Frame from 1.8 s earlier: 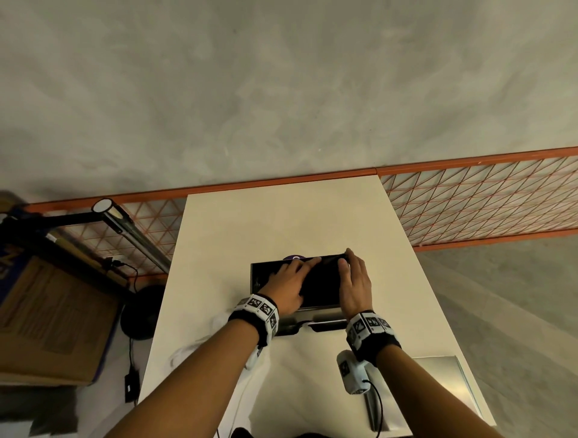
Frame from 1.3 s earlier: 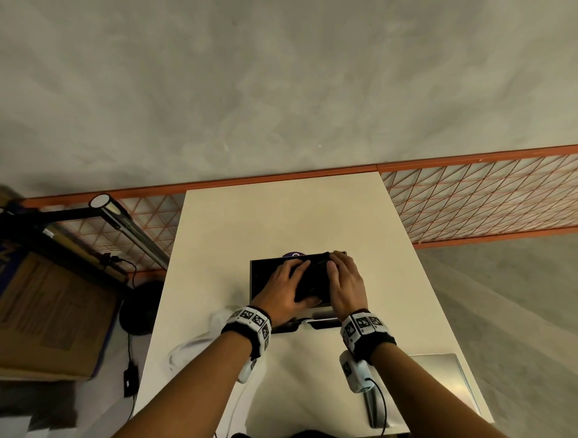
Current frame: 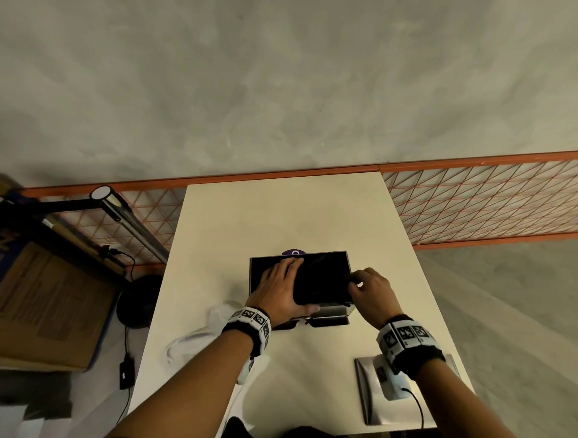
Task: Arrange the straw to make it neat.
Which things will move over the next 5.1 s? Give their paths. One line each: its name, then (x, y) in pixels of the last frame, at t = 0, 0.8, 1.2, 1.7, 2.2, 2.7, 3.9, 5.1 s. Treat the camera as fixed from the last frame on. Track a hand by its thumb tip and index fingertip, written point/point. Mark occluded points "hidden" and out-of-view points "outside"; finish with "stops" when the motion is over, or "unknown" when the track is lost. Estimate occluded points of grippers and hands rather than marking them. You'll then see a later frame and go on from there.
bundle of black straws: (313, 280) (313, 278) (313, 276) (312, 275) (311, 272) (313, 265) (315, 257) (311, 274)
left hand: (318, 305)/(301, 258) (319, 304)/(301, 258) (318, 304)/(300, 257) (317, 304)/(301, 257) (319, 302)/(299, 255) (316, 296)/(294, 250) (319, 282)/(295, 243) (314, 297)/(300, 253)
right hand: (351, 285)/(348, 283) (323, 300)/(331, 284) (324, 295)/(328, 284) (321, 295)/(324, 283) (320, 291)/(321, 294) (332, 282)/(333, 284) (327, 270)/(325, 274) (328, 269)/(330, 265)

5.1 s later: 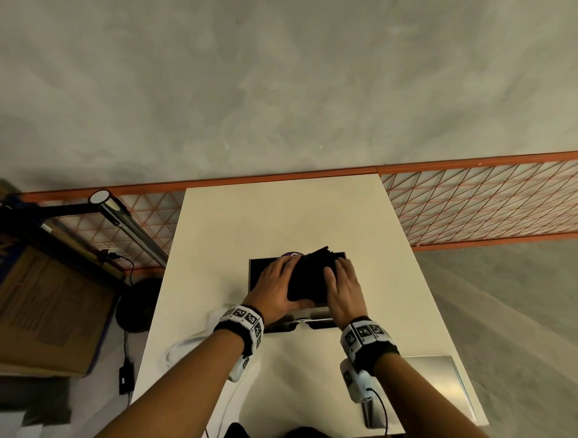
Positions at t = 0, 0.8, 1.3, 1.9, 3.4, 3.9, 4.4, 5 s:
bundle of black straws: (311, 276) (308, 280) (313, 279) (314, 290) (309, 275) (317, 277) (311, 281) (309, 281)
left hand: (313, 299)/(300, 255) (313, 297)/(303, 258) (312, 293)/(302, 258) (318, 319)/(302, 267) (314, 301)/(300, 258) (307, 295)/(314, 256) (322, 301)/(307, 260) (322, 308)/(311, 265)
right hand: (327, 272)/(330, 267) (321, 271)/(331, 256) (340, 289)/(347, 281) (337, 322)/(344, 308) (320, 292)/(317, 288) (340, 271)/(330, 268) (326, 270)/(336, 254) (322, 278)/(322, 278)

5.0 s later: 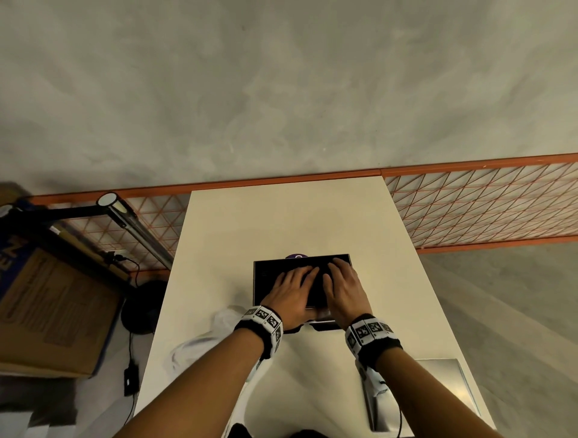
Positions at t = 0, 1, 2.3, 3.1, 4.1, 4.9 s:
bundle of black straws: (313, 283) (304, 290) (305, 305) (305, 305) (305, 307) (307, 311)
rectangular metal straw box: (303, 293) (304, 294) (306, 301) stops
left hand: (326, 310)/(315, 267) (313, 318)/(302, 285) (316, 333)/(302, 290) (315, 328)/(301, 296) (316, 330)/(300, 293) (315, 333)/(301, 297)
right hand: (327, 280)/(326, 280) (314, 298)/(318, 295) (312, 307)/(315, 302) (300, 291)/(303, 274) (306, 293)/(308, 290) (304, 289)/(306, 280)

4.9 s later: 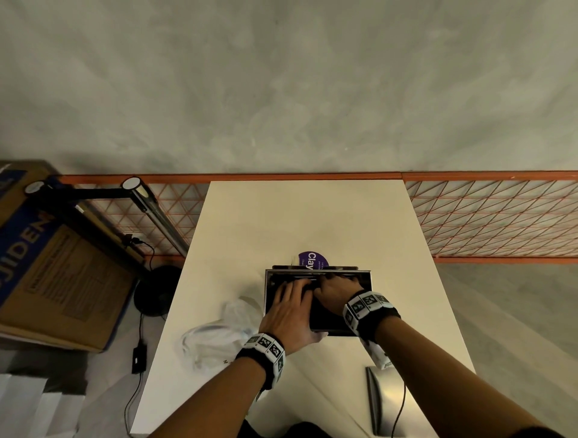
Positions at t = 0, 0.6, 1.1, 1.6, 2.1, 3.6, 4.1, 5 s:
bundle of black straws: (318, 309) (319, 307) (319, 308) (320, 308) (320, 307) (319, 306) (323, 298) (320, 282)
left hand: (325, 332)/(313, 295) (325, 329)/(313, 292) (326, 331)/(314, 293) (325, 333)/(315, 295) (326, 331)/(315, 293) (327, 329)/(314, 286) (332, 325)/(319, 276) (332, 302)/(324, 274)
right hand: (317, 286)/(319, 278) (326, 284)/(333, 289) (322, 284)/(323, 286) (317, 281)/(317, 281) (321, 285)/(320, 288) (306, 285)/(315, 287) (338, 276)/(335, 273) (331, 277)/(335, 283)

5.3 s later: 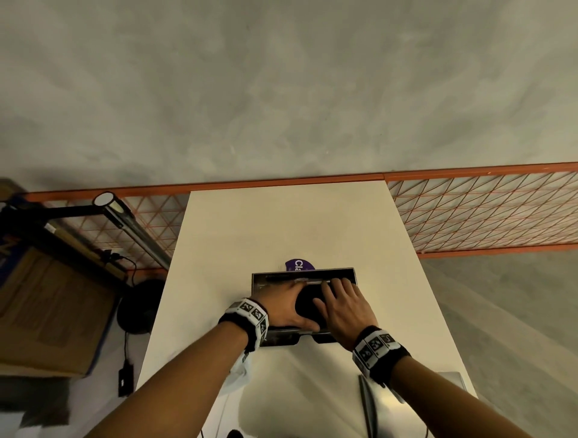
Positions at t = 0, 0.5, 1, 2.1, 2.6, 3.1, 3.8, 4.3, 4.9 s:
bundle of black straws: (308, 302) (309, 325) (311, 327) (308, 313) stops
rectangular metal straw box: (304, 306) (307, 317) (307, 318) (305, 308) stops
left hand: (322, 329)/(313, 283) (316, 359)/(309, 296) (316, 358)/(308, 304) (314, 337)/(303, 299) (315, 340)/(306, 296) (314, 345)/(303, 306) stops
right hand: (317, 300)/(324, 296) (313, 361)/(303, 289) (318, 360)/(307, 293) (313, 339)/(313, 301) (316, 342)/(310, 298) (320, 351)/(316, 312) (320, 347)/(313, 306) stops

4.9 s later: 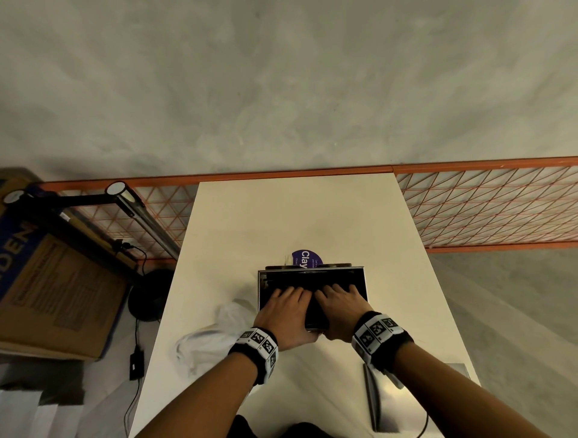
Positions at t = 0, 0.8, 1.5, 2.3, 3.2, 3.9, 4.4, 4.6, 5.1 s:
bundle of black straws: (314, 305) (314, 305) (314, 307) (313, 293) (314, 300) (314, 305) stops
left hand: (320, 330)/(309, 298) (321, 330)/(312, 295) (320, 333)/(311, 298) (322, 320)/(304, 287) (315, 328)/(304, 301) (313, 334)/(304, 305) stops
right hand: (327, 331)/(319, 297) (326, 328)/(320, 297) (328, 332)/(320, 299) (322, 324)/(319, 285) (310, 315)/(314, 298) (325, 282)/(325, 283) (320, 296)/(325, 291) (321, 293)/(322, 286) (329, 284)/(328, 284)

